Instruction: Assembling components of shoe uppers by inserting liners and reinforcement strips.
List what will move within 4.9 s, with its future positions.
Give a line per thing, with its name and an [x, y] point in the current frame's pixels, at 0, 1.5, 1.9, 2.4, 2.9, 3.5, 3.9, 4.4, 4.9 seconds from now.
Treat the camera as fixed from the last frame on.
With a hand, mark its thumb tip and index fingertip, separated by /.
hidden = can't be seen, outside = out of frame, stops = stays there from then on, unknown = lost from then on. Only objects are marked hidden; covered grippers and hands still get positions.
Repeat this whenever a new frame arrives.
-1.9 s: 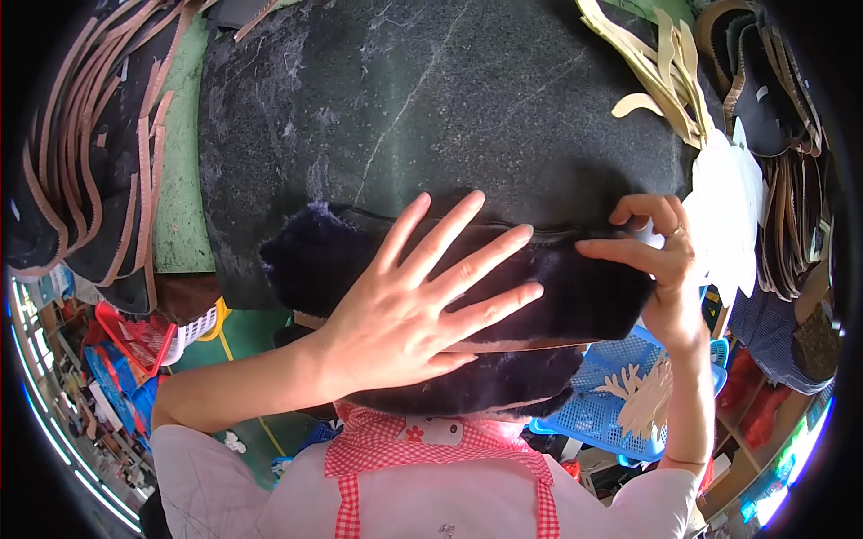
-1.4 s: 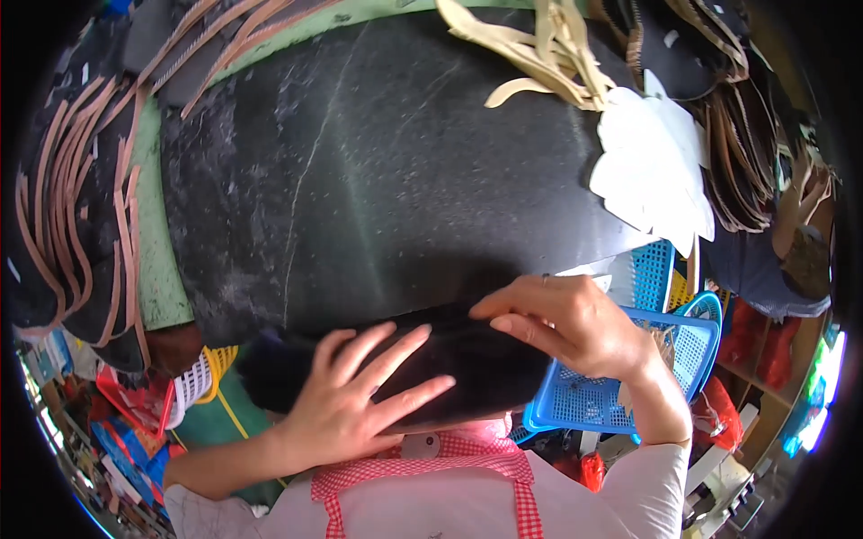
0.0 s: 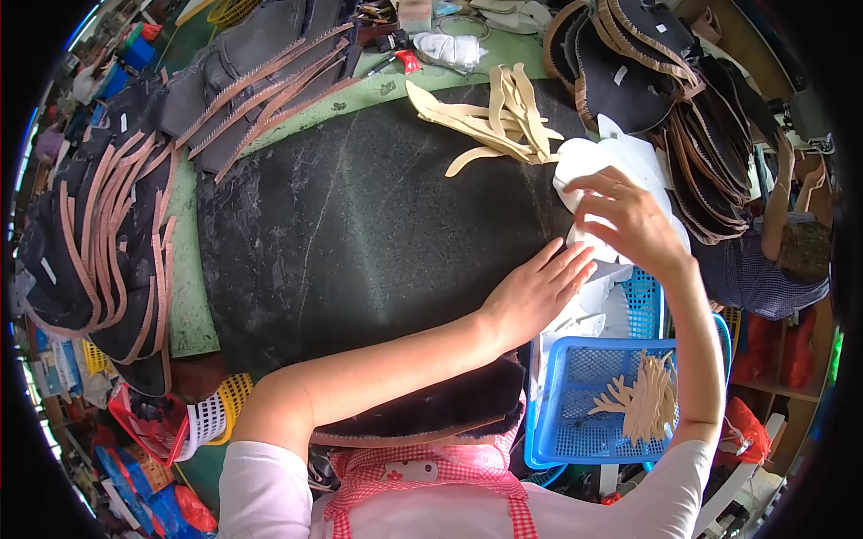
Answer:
black fur-lined shoe upper with brown trim: [256, 70] [272, 270] [278, 249] [300, 199] [347, 248] [339, 351] [337, 336] [317, 224] [287, 118]
white notched liner: [593, 216] [487, 260] [394, 254] [333, 236] [330, 305] [347, 332] [334, 326] [265, 234] [216, 147]
left hand: [558, 298]/[585, 262] [246, 233]/[257, 213] [251, 261]/[250, 258] [254, 278]/[277, 248] [282, 345]/[289, 309] [313, 365]/[312, 331] [310, 318]/[297, 306] [284, 248]/[287, 201] [204, 225]/[209, 187]
right hand: [588, 226]/[585, 219] [488, 243]/[479, 194] [410, 267]/[418, 217] [338, 268]/[348, 201] [396, 280]/[415, 205] [387, 304]/[369, 249] [368, 291]/[385, 274] [369, 230]/[321, 185] [372, 186]/[414, 116]

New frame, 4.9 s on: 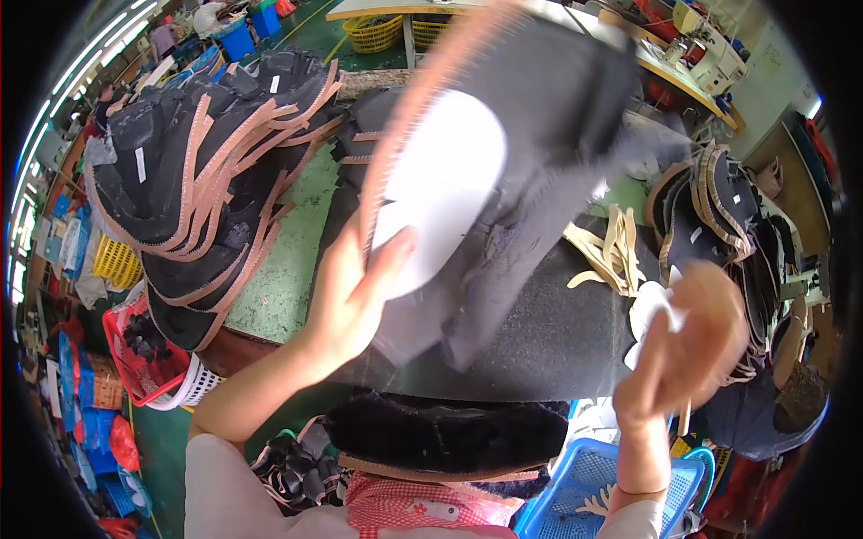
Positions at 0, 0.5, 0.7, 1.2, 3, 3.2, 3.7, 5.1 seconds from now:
black fur-lined shoe upper with brown trim: [506, 202] [473, 356] [485, 358] [485, 358] [485, 358] [485, 358] [485, 358] [451, 382]
white notched liner: [438, 189] [484, 378] [483, 377] [483, 377] [483, 377] [483, 377] [483, 377] [457, 380]
beige reinforcement strip: hidden hidden hidden [569, 250] [576, 254] [575, 254] [602, 248] [463, 342]
bunch of beige reinforcement strips: [610, 253] [610, 253] [601, 253] [599, 253] [601, 262] [597, 261] [602, 273] [585, 243]
left hand: [409, 248]/[417, 216] [476, 405]/[492, 391] [522, 344]/[524, 341] [554, 242]/[553, 244] [563, 260]/[569, 187] [562, 260]/[574, 190] [565, 247]/[589, 225] [420, 394]/[442, 375]
right hand: [599, 295]/[639, 272] [539, 286]/[527, 276] [617, 226]/[626, 239] [577, 262]/[587, 252] [578, 261]/[587, 247] [577, 259]/[588, 255] [624, 253]/[620, 254] [454, 345]/[464, 336]

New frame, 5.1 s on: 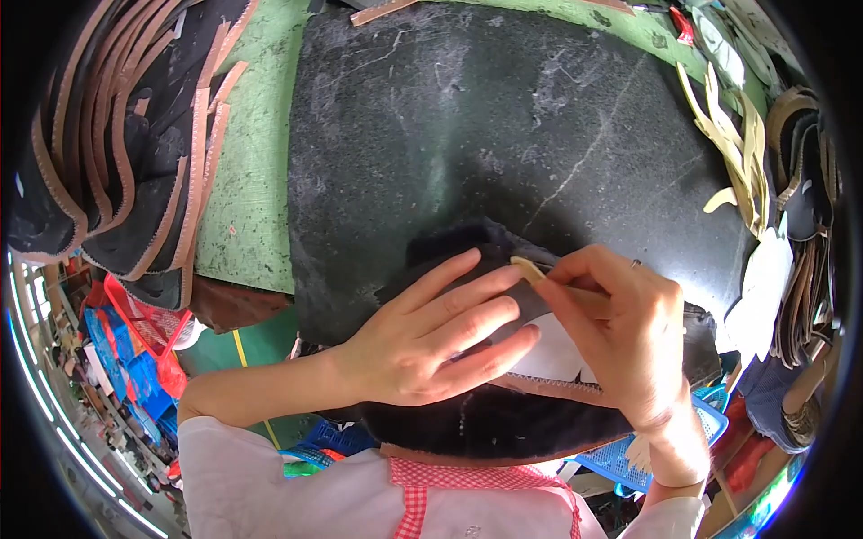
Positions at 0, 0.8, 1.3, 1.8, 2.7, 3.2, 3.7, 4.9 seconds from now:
black fur-lined shoe upper with brown trim: [526, 317] [531, 321] [527, 315] [539, 335] [499, 281] [499, 345] [510, 330] [508, 306]
white notched liner: [550, 350] [605, 353] [598, 343] [586, 338] [565, 330] hidden hidden hidden
beige reinforcement strip: [566, 290] [591, 293] [581, 285] [560, 282] [520, 276] hidden hidden hidden
left hand: [487, 352]/[527, 337] [552, 398]/[604, 340] [550, 375]/[603, 334] [607, 386]/[625, 319] [541, 371]/[542, 353] [432, 294]/[444, 227] [430, 234]/[489, 232] [566, 387]/[628, 329]
right hand: [553, 293]/[568, 279] [662, 325]/[682, 310] [678, 309]/[699, 311] [693, 358]/[699, 321] [633, 309]/[630, 271] [584, 381]/[594, 372] [564, 379]/[570, 372] [699, 292]/[693, 272]

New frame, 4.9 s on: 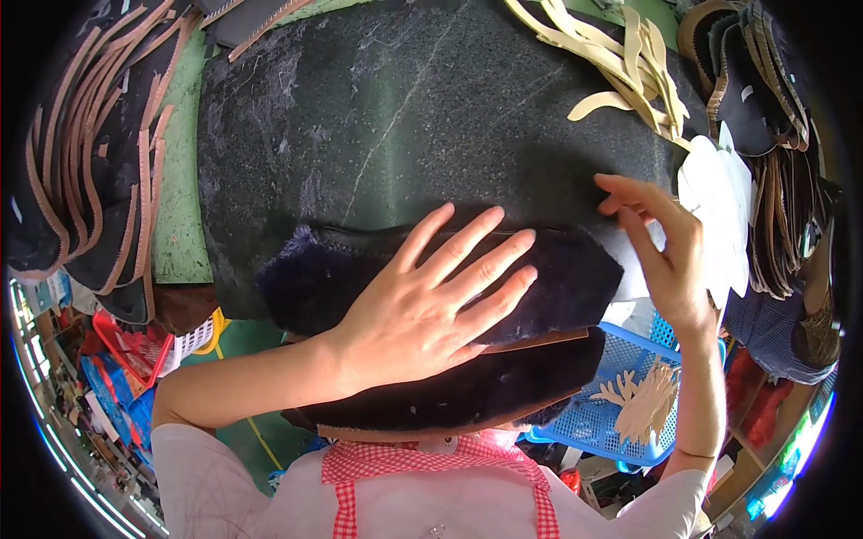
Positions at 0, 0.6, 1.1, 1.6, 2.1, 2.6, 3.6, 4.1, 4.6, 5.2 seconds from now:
black fur-lined shoe upper with brown trim: [445, 286] [453, 277] [461, 294] [467, 319] [454, 385] [456, 358] stops
black fur-lined shoe upper with brown trim: hidden hidden hidden hidden outside outside outside [127, 65] [152, 77] [67, 121]
white notched liner: hidden hidden hidden hidden [715, 247] [715, 242] [738, 243] [729, 203] [593, 29] outside
left hand: [481, 348]/[530, 273] [520, 248]/[515, 237] [492, 351]/[563, 279] [496, 305]/[493, 269] [461, 372]/[484, 356] [674, 241]/[715, 198] unknown
right hand: [619, 220]/[602, 197] [585, 272]/[586, 230] [602, 231]/[588, 226] [570, 289]/[574, 276] [681, 276]/[683, 255] [707, 263]/[724, 260] [735, 297]/[743, 234] [738, 222]/[726, 186] [614, 24]/[534, 26] outside

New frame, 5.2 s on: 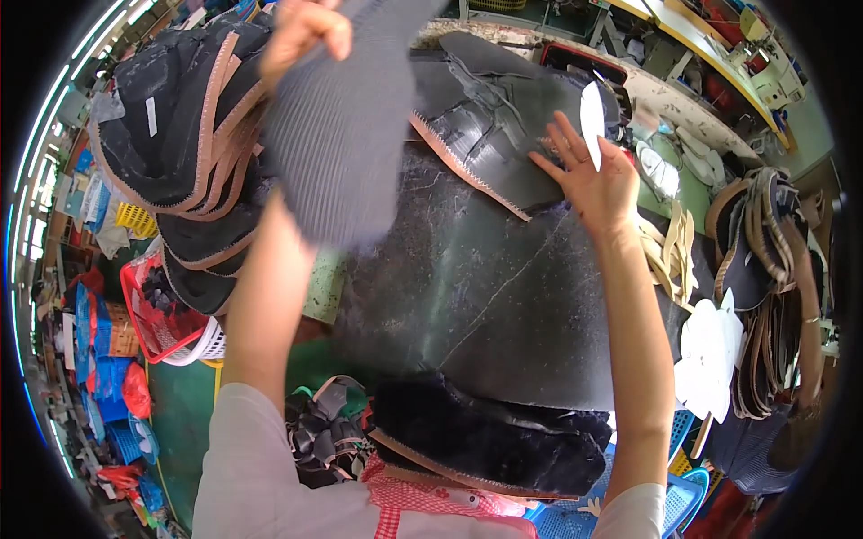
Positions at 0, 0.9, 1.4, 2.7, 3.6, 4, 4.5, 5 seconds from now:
black fur-lined shoe upper with brown trim: [344, 121] [519, 269] [538, 282] [516, 366] [628, 245] [521, 350] [541, 365] [541, 365]
black fur-lined shoe upper with brown trim: [499, 135] [479, 138] stops
white notched liner: [592, 125] [554, 312] [569, 294] [545, 348] [537, 374] [533, 383] stops
bunch of beige reinforcement strips: [670, 253] [670, 253] [670, 253] [670, 253] [670, 253] [670, 253] [662, 241] [668, 273]
left hand: [409, 62]/[397, 69] [482, 287]/[502, 269] [511, 355]/[520, 310] [535, 334]/[516, 310] [544, 256]/[601, 225] [526, 506]/[510, 501] [615, 285]/[639, 263] [649, 268]/[653, 239]
right hand: [605, 141]/[580, 120] [561, 344]/[573, 307] [566, 334]/[583, 296] [588, 362]/[605, 357] [592, 388]/[602, 374] [549, 357]/[545, 302] [651, 256]/[658, 248] [683, 261]/[680, 257]

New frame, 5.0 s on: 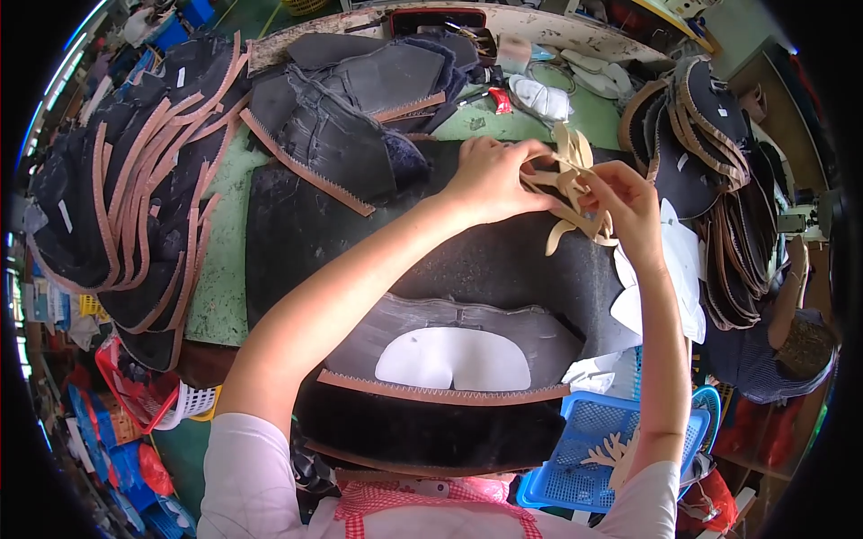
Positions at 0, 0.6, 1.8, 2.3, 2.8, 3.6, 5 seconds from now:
black fur-lined shoe upper with brown trim: [456, 340] [456, 340] [415, 360] [417, 360] [441, 367] [447, 341] [409, 378]
white notched liner: [453, 360] [453, 360] [445, 371] [445, 370] [495, 382] hidden hidden
beige reinforcement strip: [569, 182] [721, 192] [441, 326] [450, 323] [465, 333] hidden hidden
left hand: [548, 201]/[544, 169] [511, 199]/[522, 176] [384, 369]/[412, 369] [383, 369]/[408, 345] [450, 414]/[482, 363] [435, 337]/[436, 309] [338, 342]/[328, 308]
right hand: [585, 181]/[582, 179] [710, 214]/[693, 194] [442, 325]/[445, 315] [489, 327]/[493, 314] [551, 343]/[557, 331] [531, 330]/[531, 300] [463, 397]/[468, 393]

